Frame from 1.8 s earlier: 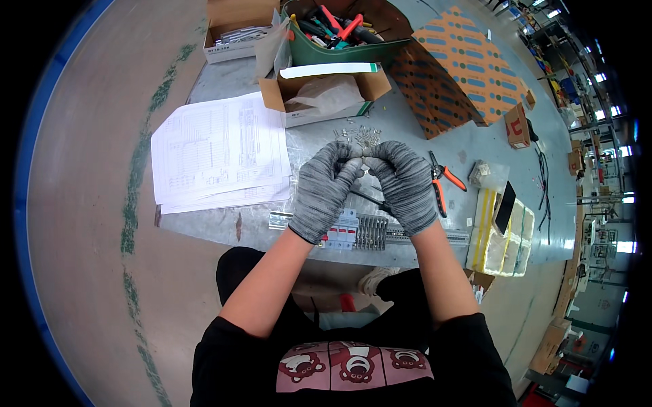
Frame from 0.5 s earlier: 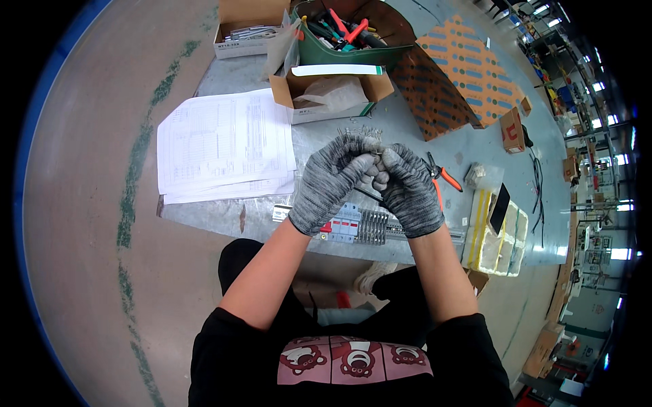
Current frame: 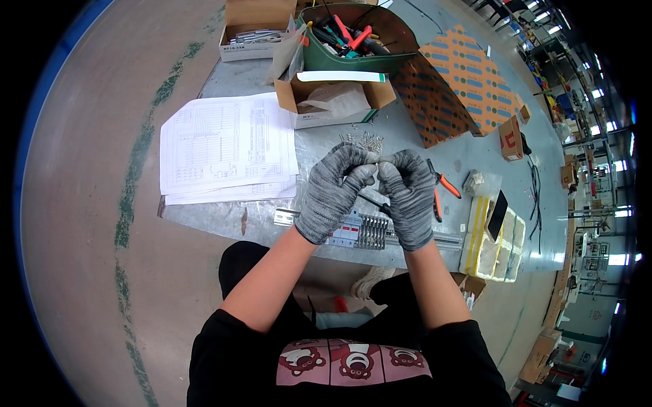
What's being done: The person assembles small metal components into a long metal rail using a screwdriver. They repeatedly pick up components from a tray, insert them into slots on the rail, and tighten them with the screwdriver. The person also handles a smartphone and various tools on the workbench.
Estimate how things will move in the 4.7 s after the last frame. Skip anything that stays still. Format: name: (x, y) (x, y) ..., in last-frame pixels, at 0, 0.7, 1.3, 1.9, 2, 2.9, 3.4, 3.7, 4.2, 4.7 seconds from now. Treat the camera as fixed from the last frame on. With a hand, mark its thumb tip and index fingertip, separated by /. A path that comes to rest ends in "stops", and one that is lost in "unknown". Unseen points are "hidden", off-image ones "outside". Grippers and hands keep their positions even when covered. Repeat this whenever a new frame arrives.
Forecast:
large translucent plastic bag: (335, 100) (335, 100) (335, 100) (335, 100) (335, 100) (335, 100) (335, 100) (335, 100) (334, 92) (317, 106)
left hand: (369, 168)/(373, 159) (367, 173)/(371, 162) (327, 148)/(327, 144) (335, 178)/(333, 171) (338, 186)/(336, 178) (444, 205)/(450, 199) (384, 171)/(385, 163) (367, 173)/(367, 164) (312, 80)/(309, 64) (284, 96)/(277, 76)
right hand: (382, 164)/(381, 168) (385, 172)/(382, 171) (384, 180)/(386, 181) (382, 176)/(381, 169) (386, 173)/(386, 166) (446, 207)/(444, 199) (413, 235)/(412, 228) (422, 221)/(420, 215) (414, 212)/(414, 208) (415, 211)/(411, 211)

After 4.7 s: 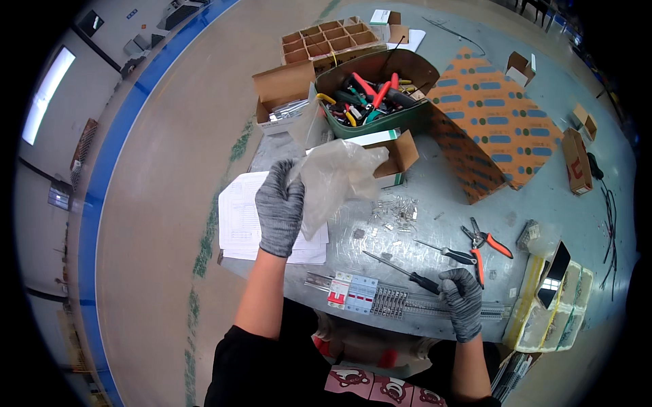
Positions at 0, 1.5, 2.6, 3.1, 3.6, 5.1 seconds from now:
white and green cardboard box: (382, 163) (332, 258) (342, 208) (408, 160) (409, 149) (411, 169)
large translucent plastic bag: (334, 181) (365, 278) (373, 213) (429, 167) (429, 148) (410, 161)
left hand: (297, 179)/(290, 161) (334, 282)/(344, 262) (333, 244)/(350, 226) (399, 181)/(410, 172) (414, 172)/(419, 157) (397, 215)/(396, 207)
right hand: (446, 279)/(443, 279) (427, 286)/(429, 277) (435, 294)/(426, 281) (512, 269)/(512, 259) (495, 265)/(492, 256) (454, 263)/(453, 255)

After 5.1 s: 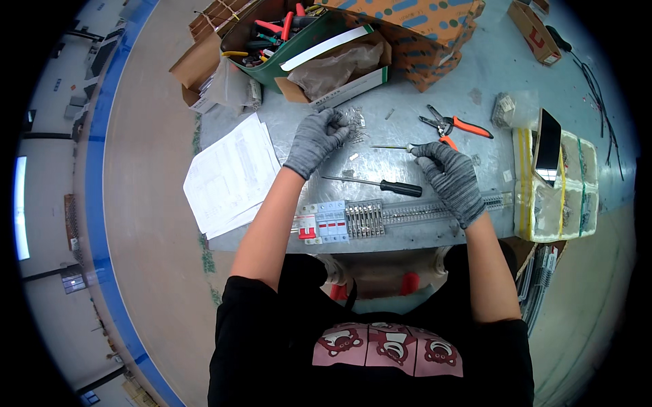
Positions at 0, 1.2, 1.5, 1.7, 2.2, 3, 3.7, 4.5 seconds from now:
left hand: (345, 131)/(341, 124) (369, 179)/(373, 171) (355, 174)/(359, 164) (353, 176)/(359, 165) (350, 177)/(356, 166) (356, 188)/(363, 179) (364, 201)/(370, 190) (312, 149)/(310, 142)
right hand: (421, 160)/(417, 152) (405, 185)/(406, 180) (404, 216)/(408, 207) (402, 217)/(406, 209) (402, 221)/(402, 209) (416, 224)/(404, 216) (428, 219)/(421, 209) (380, 133)/(382, 129)

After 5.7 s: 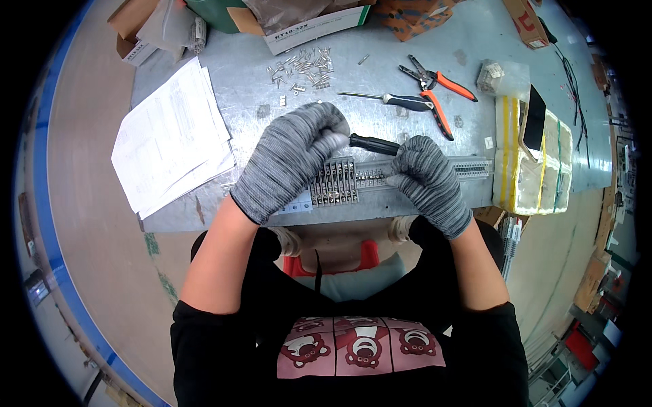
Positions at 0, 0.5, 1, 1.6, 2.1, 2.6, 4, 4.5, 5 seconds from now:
left hand: (343, 139)/(340, 129) (349, 155)/(345, 142) (360, 168)/(353, 150) (360, 171)/(353, 153) (364, 183)/(369, 160) (363, 184)/(365, 157) (348, 177)/(349, 168) (326, 174)/(334, 159) (324, 176)/(323, 164)
right hand: (390, 181)/(393, 168) (383, 182)/(388, 167) (386, 180)/(386, 164) (380, 181)/(385, 167) (414, 140)/(421, 139) (425, 141)/(431, 130) (397, 144)/(406, 134) (408, 144)/(412, 134) (443, 143)/(447, 135)

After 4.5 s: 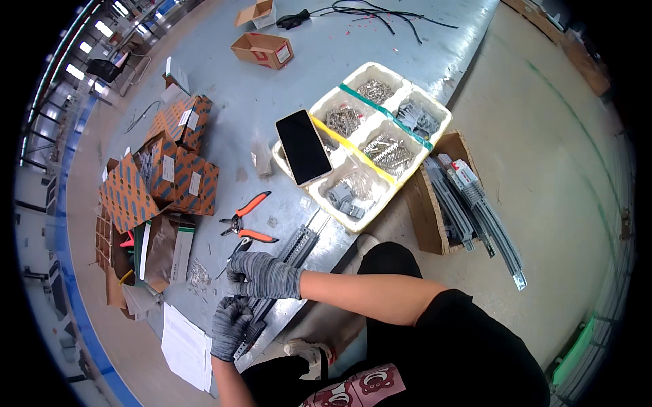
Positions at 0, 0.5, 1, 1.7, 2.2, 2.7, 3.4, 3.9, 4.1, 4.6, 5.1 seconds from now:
black smartphone: (304, 147) (304, 147) (296, 141) (336, 132) (343, 132) (347, 124) stops
small clear bag of metal parts: (262, 157) (262, 157) (262, 157) (262, 157) (262, 157) (262, 157) (257, 134) (410, 82) (412, 110) (357, 96) hidden
right hand: (237, 289)/(237, 280) (245, 273)/(245, 264) (295, 171)/(307, 128) (341, 163)/(346, 118) (349, 216)/(342, 162) (312, 169)/(314, 137) (271, 100)/(264, 98) (426, 54)/(421, 52) (416, 94)/(415, 90) (375, 114)/(373, 98) (244, 256)/(234, 252)

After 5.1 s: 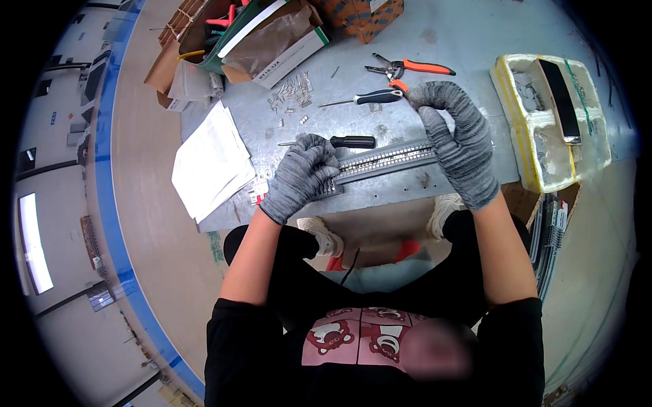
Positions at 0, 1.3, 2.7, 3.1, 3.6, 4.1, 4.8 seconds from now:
white and green cardboard box: (275, 46) (275, 46) (273, 39) (273, 40) (262, 35) (275, 31) (257, 38)
large translucent plastic bag: (273, 43) (273, 43) (282, 35) (281, 35) (270, 29) (283, 26) (267, 23)
left hand: (333, 170)/(330, 159) (336, 184)/(334, 167) (276, 102)/(272, 79) (277, 96)/(272, 75) (269, 92)/(271, 68) (276, 92)/(274, 75) (288, 71)/(274, 57)
right hand: (425, 109)/(417, 95) (432, 141)/(424, 123) (323, 63)/(315, 58) (325, 62)/(310, 56) (322, 61)/(303, 54) (326, 35)/(313, 31) (286, 39)/(273, 22)

